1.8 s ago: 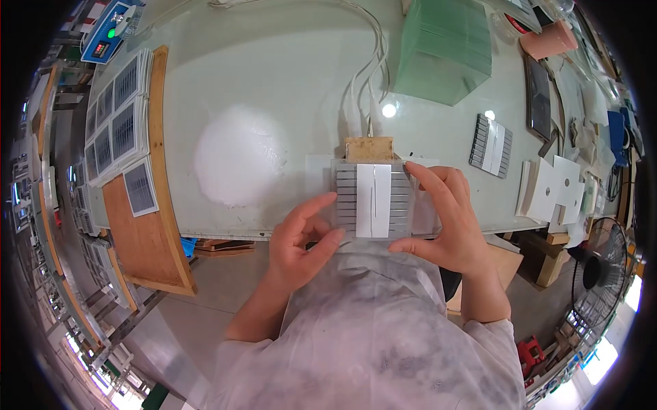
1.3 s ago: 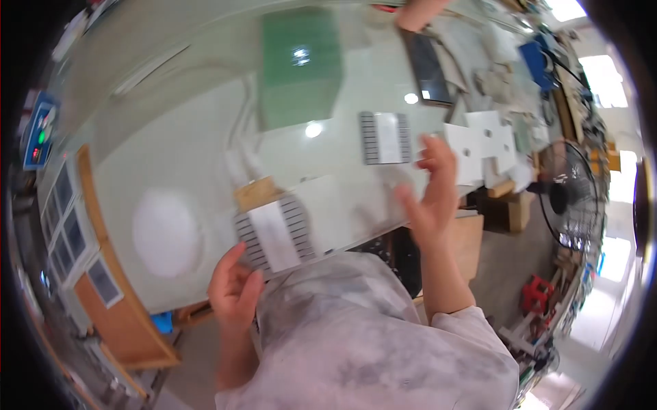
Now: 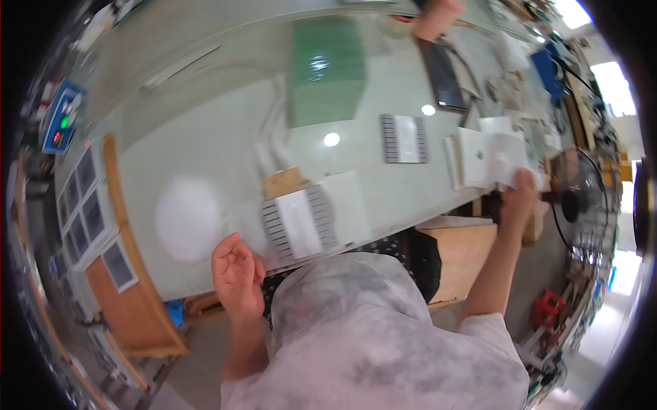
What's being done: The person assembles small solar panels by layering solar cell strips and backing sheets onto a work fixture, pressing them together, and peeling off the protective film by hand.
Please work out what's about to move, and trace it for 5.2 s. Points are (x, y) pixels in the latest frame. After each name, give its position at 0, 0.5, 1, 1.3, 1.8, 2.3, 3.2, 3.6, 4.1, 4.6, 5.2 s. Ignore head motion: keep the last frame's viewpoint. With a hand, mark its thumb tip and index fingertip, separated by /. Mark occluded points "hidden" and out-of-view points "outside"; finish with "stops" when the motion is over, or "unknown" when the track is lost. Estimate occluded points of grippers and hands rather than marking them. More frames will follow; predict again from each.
small solar cell panel: (299, 223) (299, 223) (299, 223) hidden hidden hidden (296, 263) (298, 262) (297, 268) (310, 272) (293, 271)
white backing sheet with hole: (508, 160) (348, 256) (302, 245) (295, 230) (295, 225) (292, 225) hidden hidden hidden (277, 284) hidden
left hand: (247, 258)/(236, 232) (349, 300)/(347, 233) (287, 260)/(252, 236) (285, 242)/(248, 212) (283, 237)/(256, 208) (335, 258)/(309, 215) (270, 270)/(296, 237) (243, 247)/(298, 227) (247, 246)/(291, 218) (248, 244)/(287, 214) (227, 249)/(284, 213)
right hand: (518, 170)/(513, 170) (344, 306)/(359, 295) (341, 235)/(344, 204) (326, 220)/(330, 174) (326, 214)/(331, 172) (325, 214)/(326, 168) (334, 288)/(284, 213) (334, 283)/(284, 216) (333, 289)/(283, 242) (346, 298)/(294, 220) (331, 296)/(284, 230)

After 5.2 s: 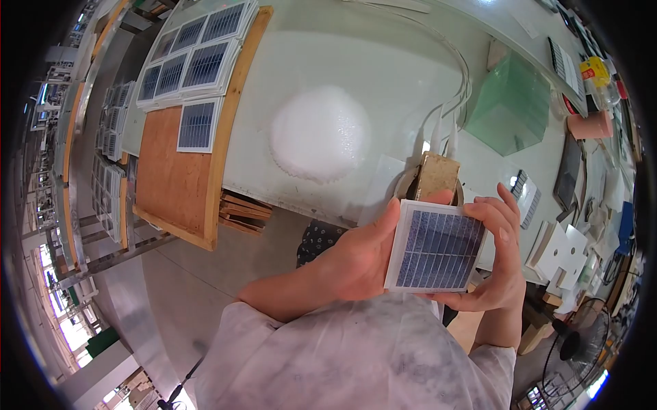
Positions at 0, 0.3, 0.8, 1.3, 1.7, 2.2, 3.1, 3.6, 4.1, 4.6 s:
small solar cell panel: (437, 249) (436, 247) (437, 246) (432, 230) (426, 227) (432, 228) (429, 234) stops
left hand: (392, 191)/(447, 195) (393, 191)/(448, 195) (400, 195)/(446, 195) (386, 185)/(436, 175) (371, 181)/(418, 168) (375, 197)/(391, 156) (373, 213)/(391, 175) (367, 215)/(396, 187) stops
right hand: (434, 288)/(499, 218) (434, 286)/(487, 216) (435, 282)/(483, 214) (487, 244)/(484, 229) (470, 258)/(463, 242) (473, 259)/(472, 233) (470, 263)/(467, 237) stops

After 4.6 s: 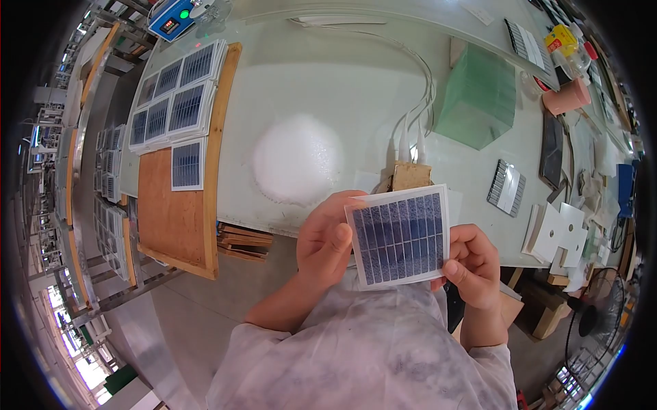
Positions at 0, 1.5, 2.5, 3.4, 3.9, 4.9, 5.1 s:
small solar cell panel: (399, 239) (403, 224) (425, 246) (432, 255) (431, 252) (421, 234) (415, 226)
left hand: (340, 231)/(358, 200) (363, 221)/(361, 176) (374, 231)/(401, 205) (381, 238)/(407, 206) (382, 236)/(406, 205) (372, 227)/(394, 193) (365, 220)/(386, 185)
right hand: (447, 262)/(442, 236) (462, 236)/(445, 227) (476, 250)/(469, 200) (471, 270)/(479, 215) (474, 263)/(481, 208) (478, 259)/(481, 204) (467, 262)/(458, 228)

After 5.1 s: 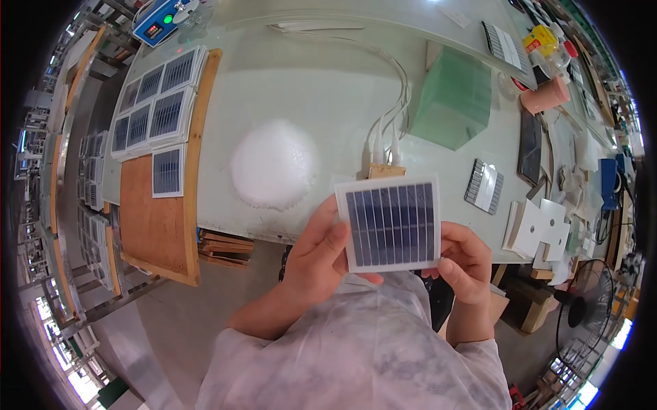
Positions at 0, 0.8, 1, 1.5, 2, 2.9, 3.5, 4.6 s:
small solar cell panel: (390, 225) (390, 220) (393, 221) (388, 219) (394, 233) (243, 205) (170, 168) (167, 169)
left hand: (339, 221)/(360, 187) (340, 223)/(356, 187) (343, 227)/(359, 190) (337, 221)/(361, 194) (363, 238)/(363, 207) (195, 205)/(201, 196) (148, 172)/(142, 165) (242, 139)/(244, 136)
right hand: (444, 259)/(434, 227) (442, 250)/(427, 210) (443, 252)/(429, 211) (439, 250)/(423, 223) (426, 239)/(425, 253) (376, 276)/(380, 280) (459, 119)/(468, 102) (465, 108)/(469, 98)

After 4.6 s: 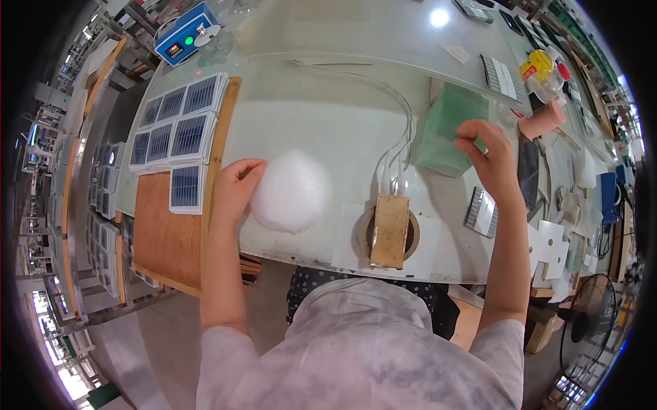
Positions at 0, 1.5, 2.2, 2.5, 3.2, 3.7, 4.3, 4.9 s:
clear glass pane: (462, 118) (391, 243) (391, 243) (391, 243) (391, 243) (391, 243) (391, 243) hidden
translucent film sheet: (288, 192) (376, 302) (391, 249) (390, 247) (390, 238) (392, 241) (392, 241) hidden
solar cell with white strip: (483, 212) (483, 212) (483, 212) (483, 212) (483, 212) (483, 212) (486, 214) (391, 246)
left hand: (262, 166)/(263, 163) (353, 276)/(359, 272) (352, 259)/(355, 251) (354, 261)/(356, 251) (360, 267)/(363, 249) (358, 265)/(361, 242) stops
right hand: (462, 141)/(466, 132) (395, 284)/(393, 262) (405, 227)/(406, 222) (402, 224)/(403, 219) (401, 224)/(401, 204) (461, 231)/(487, 185) (480, 236)/(503, 190) (387, 277)/(391, 240)

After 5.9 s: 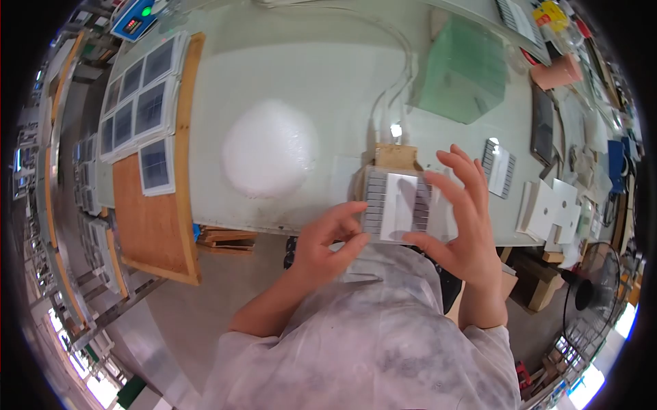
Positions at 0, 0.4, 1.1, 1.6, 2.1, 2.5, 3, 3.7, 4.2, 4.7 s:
white backing sheet with hole: (543, 211) (543, 211) (543, 211) (543, 211) (544, 210) (552, 220) (468, 245) (404, 217) (401, 210) (398, 208)
left hand: (363, 237)/(362, 203) (362, 237)/(360, 203) (362, 237)/(360, 201) (355, 232)/(354, 199) (351, 228)/(349, 195) (341, 221)/(339, 192) (414, 324)/(429, 239) (377, 231)/(356, 183) (376, 218)/(361, 173) (386, 225)/(390, 185)
right hand: (409, 235)/(432, 171) (419, 253)/(446, 181) (417, 253)/(444, 184) (543, 223)/(555, 222) (534, 210)/(545, 213) (556, 224)/(552, 224) (469, 281)/(476, 287) (430, 220)/(458, 176) (423, 212)/(451, 170) (421, 209)/(446, 169)

